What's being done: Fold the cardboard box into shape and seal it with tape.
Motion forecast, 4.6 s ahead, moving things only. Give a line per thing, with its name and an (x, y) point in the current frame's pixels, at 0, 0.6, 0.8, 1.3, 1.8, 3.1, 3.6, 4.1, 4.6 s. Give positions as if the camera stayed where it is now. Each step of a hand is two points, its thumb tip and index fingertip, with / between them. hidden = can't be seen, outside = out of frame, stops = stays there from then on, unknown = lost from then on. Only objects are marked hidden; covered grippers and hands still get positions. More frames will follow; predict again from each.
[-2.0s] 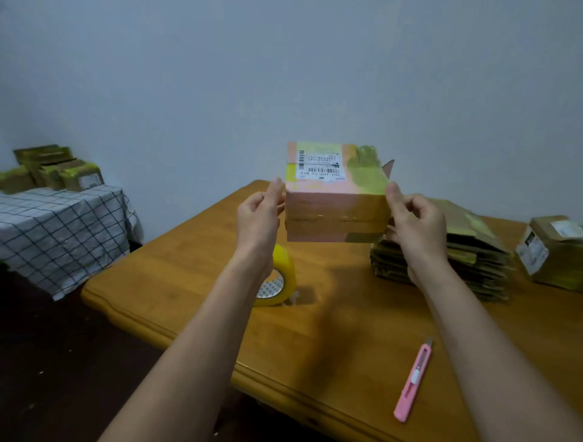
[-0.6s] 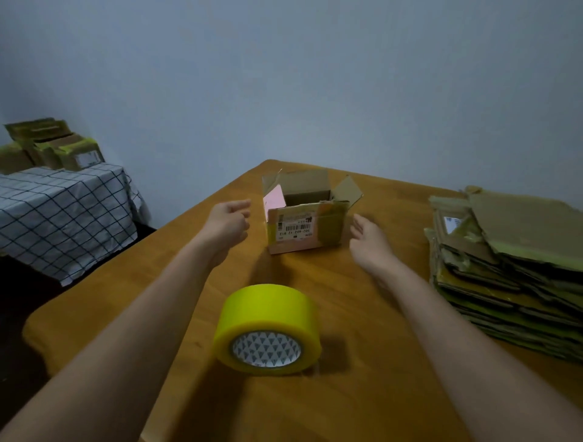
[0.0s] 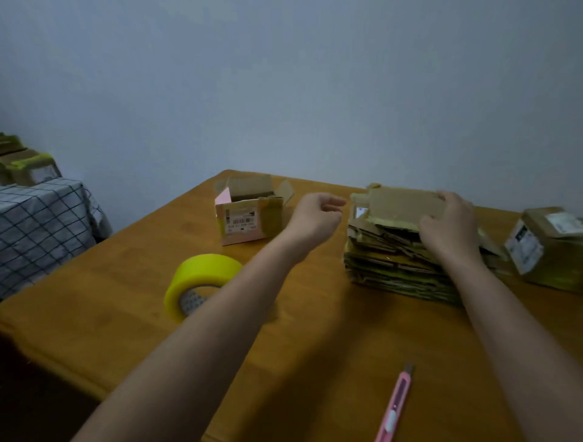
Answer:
brown cardboard box with white label: (410, 210) (411, 205) (410, 200) (392, 234) (359, 298) (329, 295) (324, 305) (343, 306) (338, 313)
left hand: (337, 214)/(344, 200) (386, 222)/(380, 196) (375, 213)/(368, 181) (380, 239)/(357, 196) (339, 327)/(338, 294) (312, 271)/(315, 254) (295, 287)/(304, 258) (320, 296)/(325, 266) (319, 300)/(318, 277)
right hand: (427, 216)/(437, 191) (478, 210)/(482, 204) (487, 205)/(490, 193) (531, 225)/(510, 248) (449, 330)/(426, 301) (393, 276)/(389, 259) (387, 293)/(378, 267) (405, 300)/(402, 274) (407, 309)/(392, 276)

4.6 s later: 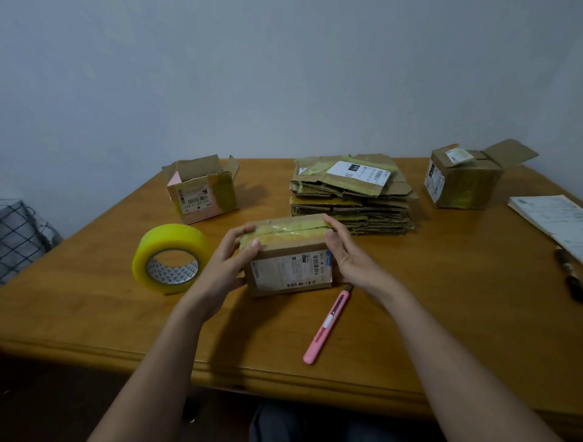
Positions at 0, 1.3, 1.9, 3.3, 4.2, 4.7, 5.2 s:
brown cardboard box with white label: (289, 255) (311, 256) (313, 252) stops
yellow tape roll: (171, 259) (171, 259) (171, 259) (162, 243) (146, 256) (119, 213) (252, 170)
left hand: (261, 236)/(262, 223) (276, 247)/(278, 229) (234, 227)/(234, 209) (142, 260)/(123, 241) (133, 274)/(119, 264) (111, 238)/(103, 222) (233, 192)/(222, 172)
right hand: (329, 230)/(322, 213) (348, 230)/(338, 224) (340, 215)/(339, 190) (191, 252)/(202, 225) (210, 263)/(210, 267) (206, 216)/(203, 205) (331, 195)/(331, 188)

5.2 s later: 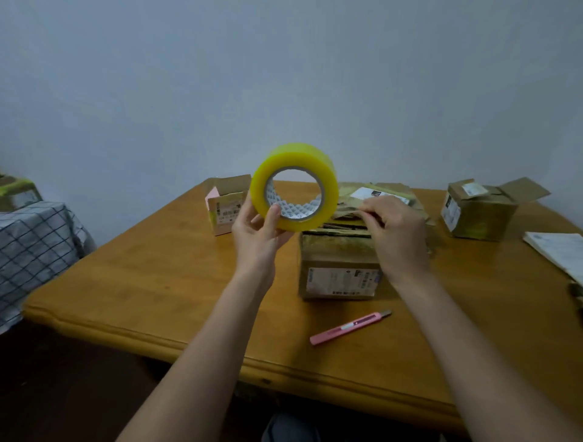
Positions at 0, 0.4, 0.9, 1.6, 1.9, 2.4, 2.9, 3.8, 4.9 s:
yellow tape roll: (294, 188) (309, 216) (307, 215) (313, 215) (307, 212) (307, 210) (326, 205) (332, 207) (334, 209)
left hand: (278, 204)/(268, 188) (290, 224)/(276, 201) (288, 223)/(275, 201) (292, 221)/(279, 198) (290, 221)/(277, 203) (291, 219)/(278, 203) (309, 211)/(298, 194) (314, 213)/(307, 196) (317, 215)/(311, 196)
right hand: (360, 214)/(360, 208) (361, 246)/(360, 241) (366, 221)/(371, 222) (369, 232)/(371, 237) (374, 231)/(375, 239) (352, 240)/(369, 226) (377, 226)/(379, 231) (389, 238)/(388, 236) (391, 237)/(392, 236)

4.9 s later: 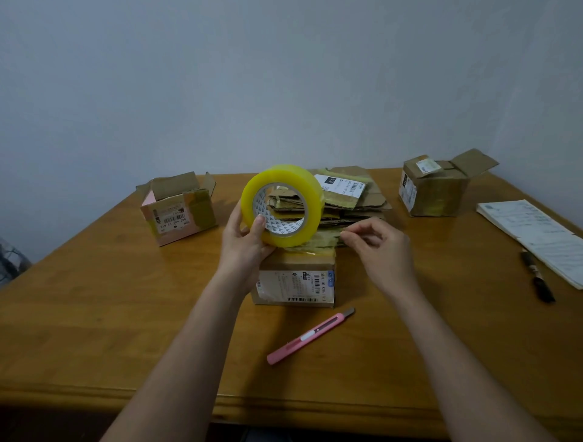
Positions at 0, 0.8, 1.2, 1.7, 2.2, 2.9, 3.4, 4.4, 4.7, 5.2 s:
brown cardboard box with white label: (296, 271) (296, 271) (296, 271) (296, 271) (296, 271) (295, 267) (292, 269) (290, 262) (287, 259) (287, 265)
yellow tape roll: (281, 206) (285, 203) (291, 207) (295, 210) (295, 210) (265, 205) (247, 216) (196, 268) (201, 275) (212, 279)
left hand: (261, 216)/(253, 194) (264, 214)/(256, 193) (268, 214)/(263, 191) (271, 214)/(266, 190) (272, 215)/(266, 191) (243, 203)/(235, 177) (223, 215)/(215, 181) (172, 267)/(167, 237) (181, 274)/(172, 246) (215, 249)/(215, 239)
right hand: (344, 231)/(345, 230) (357, 218)/(352, 216) (357, 240)/(353, 237) (346, 258)/(341, 251) (346, 263)/(344, 252) (319, 268)/(322, 237) (293, 268)/(301, 225) (277, 265)/(284, 227) (236, 267)/(267, 228) (242, 278)/(266, 245)

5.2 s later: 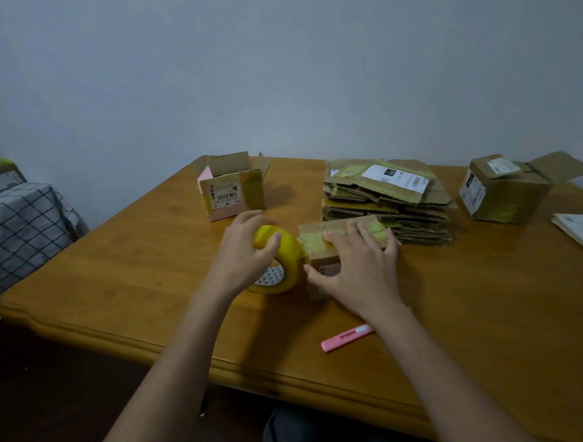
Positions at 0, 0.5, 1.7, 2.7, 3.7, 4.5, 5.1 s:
yellow tape roll: (271, 260) (265, 280) (255, 296) (259, 297) (243, 294) (240, 295) (238, 302)
pink utility knife: (350, 336) (350, 336) (350, 336) (351, 332) (337, 266) (347, 251) (400, 239)
left hand: (279, 230)/(276, 220) (302, 250)/(281, 239) (289, 253)/(283, 258) (292, 254)/(285, 258) (272, 244)/(270, 252) (267, 243)/(265, 253) (265, 245)/(263, 255)
right hand: (303, 262)/(325, 232) (314, 266)/(331, 235) (322, 264)/(332, 233) (369, 323)/(354, 296) (306, 257)/(307, 262) (316, 243)/(316, 250) (367, 218)/(364, 213)

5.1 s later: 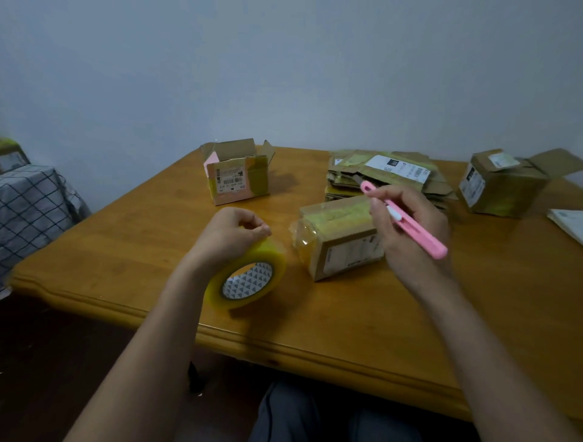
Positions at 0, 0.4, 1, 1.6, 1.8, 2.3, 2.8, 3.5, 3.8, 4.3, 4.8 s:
yellow tape roll: (246, 274) (252, 276) (246, 282) (201, 266) (175, 255) (177, 239) (213, 226) stops
pink utility knife: (402, 219) (406, 306) (397, 305) stops
left hand: (272, 225)/(269, 235) (286, 231)/(283, 240) (282, 242)/(280, 252) (176, 289)/(183, 229) (159, 265)/(147, 223) (175, 242)/(196, 205) (204, 230)/(219, 197) (314, 223)/(295, 203) (301, 215)/(314, 220) (303, 204)/(297, 205) (302, 210)/(311, 211)
right hand: (372, 198)/(369, 194) (417, 289)/(407, 271) (279, 255)/(282, 264) (243, 239)/(244, 254) (216, 237)/(217, 255) (233, 259)/(245, 264) (264, 228)/(270, 226) (398, 217)/(390, 211) (394, 217)/(379, 221) (398, 211)/(375, 219) (391, 201)/(370, 201)

